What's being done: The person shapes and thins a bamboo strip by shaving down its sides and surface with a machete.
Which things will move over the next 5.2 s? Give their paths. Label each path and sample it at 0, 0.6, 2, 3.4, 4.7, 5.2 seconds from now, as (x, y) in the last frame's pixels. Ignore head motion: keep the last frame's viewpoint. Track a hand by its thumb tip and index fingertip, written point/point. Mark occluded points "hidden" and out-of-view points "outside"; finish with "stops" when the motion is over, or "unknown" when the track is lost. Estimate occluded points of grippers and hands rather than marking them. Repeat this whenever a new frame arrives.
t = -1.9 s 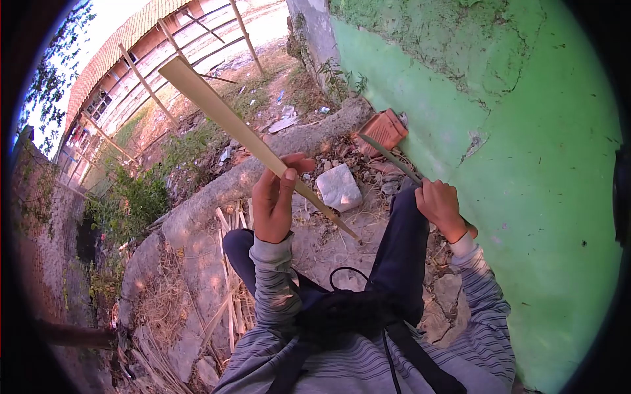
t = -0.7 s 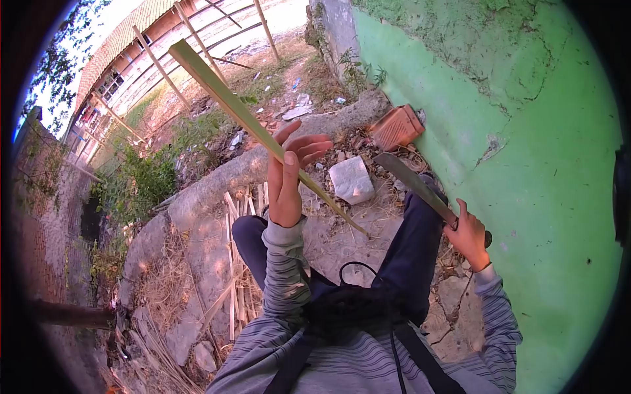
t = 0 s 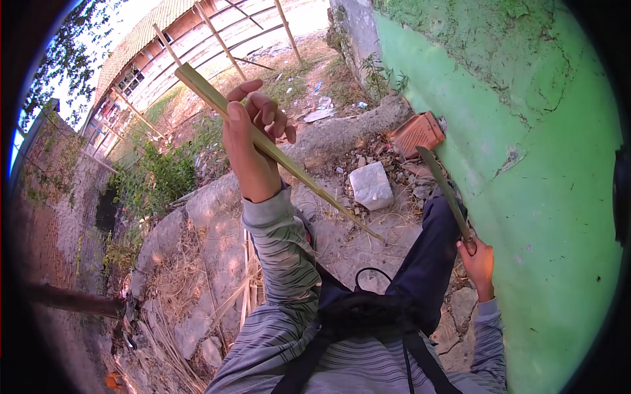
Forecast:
long flat bamboo strip: (279, 158) (265, 198) (279, 219) (274, 209) (273, 202) (273, 174)
machete with dark handle: (450, 197) (335, 190) (277, 214) (273, 207) (310, 203) (315, 192)
left hand: (205, 116)/(254, 80) (180, 183)/(226, 184) (197, 284)/(233, 256) (180, 255)/(223, 226) (172, 231)/(216, 207) (173, 163)/(221, 155)
right hand: (461, 243)/(471, 250) (376, 254)/(391, 251) (330, 261)/(340, 260) (323, 245)/(334, 241) (340, 241)/(350, 241) (334, 234)/(349, 238)

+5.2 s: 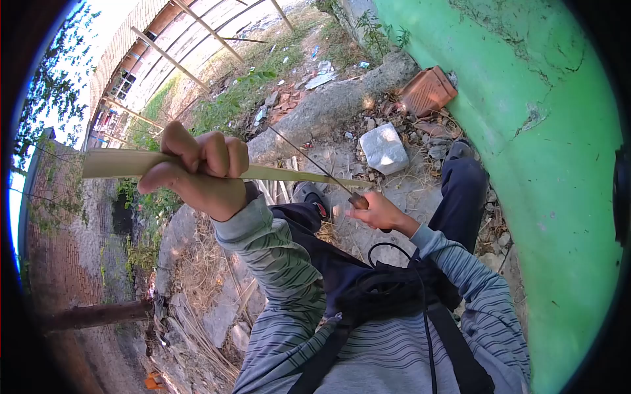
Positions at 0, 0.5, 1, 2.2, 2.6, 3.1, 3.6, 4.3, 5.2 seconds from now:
long flat bamboo strip: (256, 172) (249, 151) (255, 135) (244, 114) (248, 115) (246, 122) (248, 126) (244, 132) (255, 128)
machete with dark handle: (321, 169) (331, 167) (326, 159) (356, 178) (363, 184) (347, 172) (355, 181) (362, 188) (380, 204)
left hand: (133, 191)/(189, 163) (128, 159)/(186, 137) (137, 113)/(188, 103) (147, 77)/(191, 86) (146, 72)/(190, 83) (139, 85)/(184, 93) (138, 88)/(181, 96) (135, 96)/(176, 101) (149, 82)/(187, 93)
right hand: (348, 214)/(365, 217) (355, 210)/(367, 215) (352, 203)/(365, 208) (365, 207)/(373, 212) (370, 211)/(375, 216) (363, 209)/(370, 214) (366, 213)/(372, 218) (370, 220)/(375, 223) (379, 225)/(383, 228)

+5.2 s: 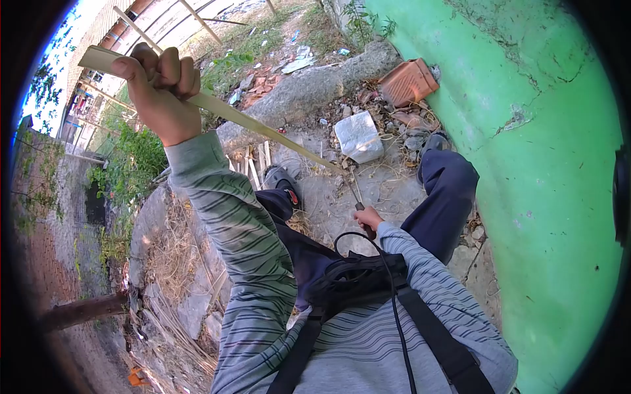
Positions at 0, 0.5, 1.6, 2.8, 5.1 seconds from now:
long flat bamboo strip: (227, 112) (225, 111) (172, 123) (202, 122) hidden
left hand: (114, 61)/(154, 73) (112, 63)/(154, 75) (105, 65)/(148, 79) (120, 45)/(153, 59) unknown
right hand: (353, 215)/(356, 217) (354, 215)/(355, 217) (360, 208)/(344, 186) (335, 168)/(320, 151) unknown

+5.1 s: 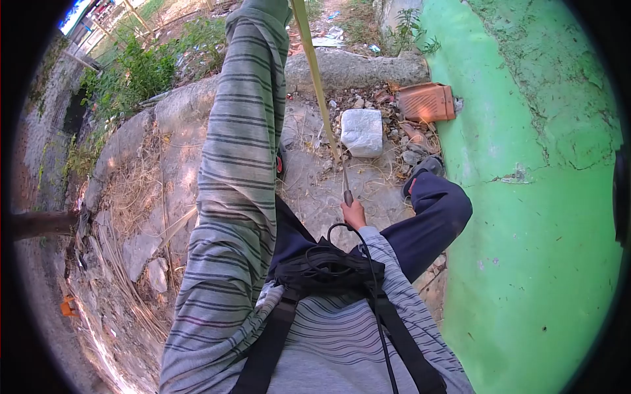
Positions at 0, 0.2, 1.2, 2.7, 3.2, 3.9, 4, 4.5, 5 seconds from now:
long flat bamboo strip: hidden hidden (289, 46) (265, 105) (276, 111) (285, 126) (288, 126) (276, 128) (272, 124)
machete with dark handle: hidden hidden (343, 172) (351, 158) (329, 138) (322, 130) (305, 125) stops

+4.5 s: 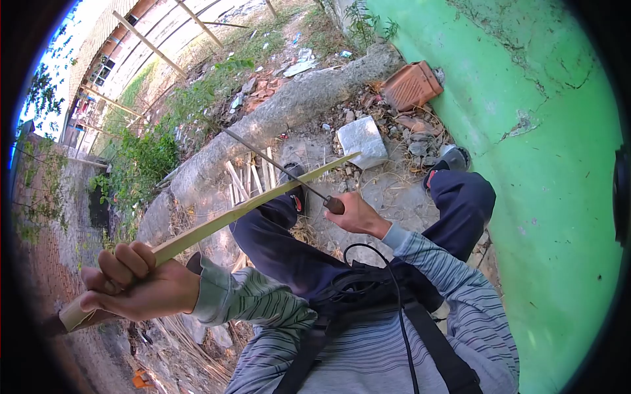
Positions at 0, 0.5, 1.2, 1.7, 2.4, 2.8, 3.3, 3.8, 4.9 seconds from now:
long flat bamboo strip: (225, 220) (225, 215) (229, 209) (223, 214) (222, 206) (220, 204) (219, 205) (223, 204) (223, 202)
machete with dark handle: (286, 172) (289, 173) (284, 172) (343, 164) (356, 167) (345, 168) (358, 165) (335, 169) (358, 172)
left hand: (83, 304)/(115, 288) (84, 299)/(115, 284) (79, 292)/(110, 278) (83, 297)/(114, 284) (78, 285)/(107, 274) (80, 282)/(108, 272) (83, 279)/(109, 270) (83, 288)/(111, 278) (81, 286)/(110, 275)
right hand: (328, 213)/(338, 212) (334, 208)/(341, 207) (331, 205)/(333, 201) (364, 194)/(369, 195) (367, 190)/(371, 190) (350, 197)/(356, 202) (373, 192)/(378, 196) (359, 200)/(364, 200) (368, 201)/(375, 204)

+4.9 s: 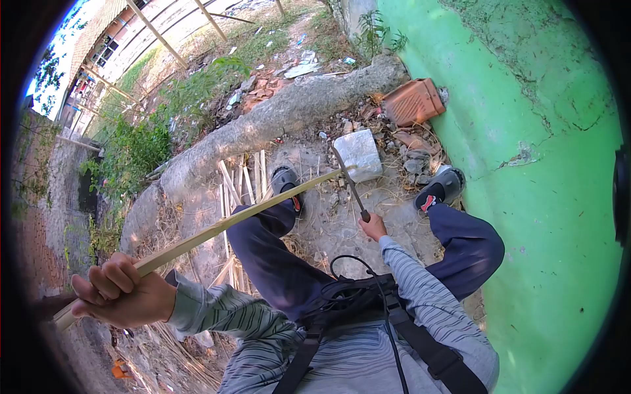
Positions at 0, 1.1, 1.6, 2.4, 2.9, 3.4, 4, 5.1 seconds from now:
long flat bamboo strip: (217, 229) (217, 227) (216, 228) (221, 243) (226, 257) (229, 276) (249, 282) (229, 278)
machete with dark handle: (352, 187) (360, 192) (359, 195) (353, 187) (327, 184) (313, 198) (298, 206) (292, 206)
left hand: (74, 311)/(103, 301) (76, 301)/(102, 293) (76, 302)/(103, 295) (93, 343)/(119, 326) (109, 366)/(129, 348) (119, 382)/(151, 368) outside/(156, 383) (124, 388)/(140, 362)
right hand: (359, 218)/(366, 221) (365, 221)/(369, 226) (365, 225)/(369, 231) (356, 220)/(361, 225) (344, 227)/(354, 231) (346, 241)/(357, 242) (340, 246)/(355, 244) (341, 250)/(353, 248)

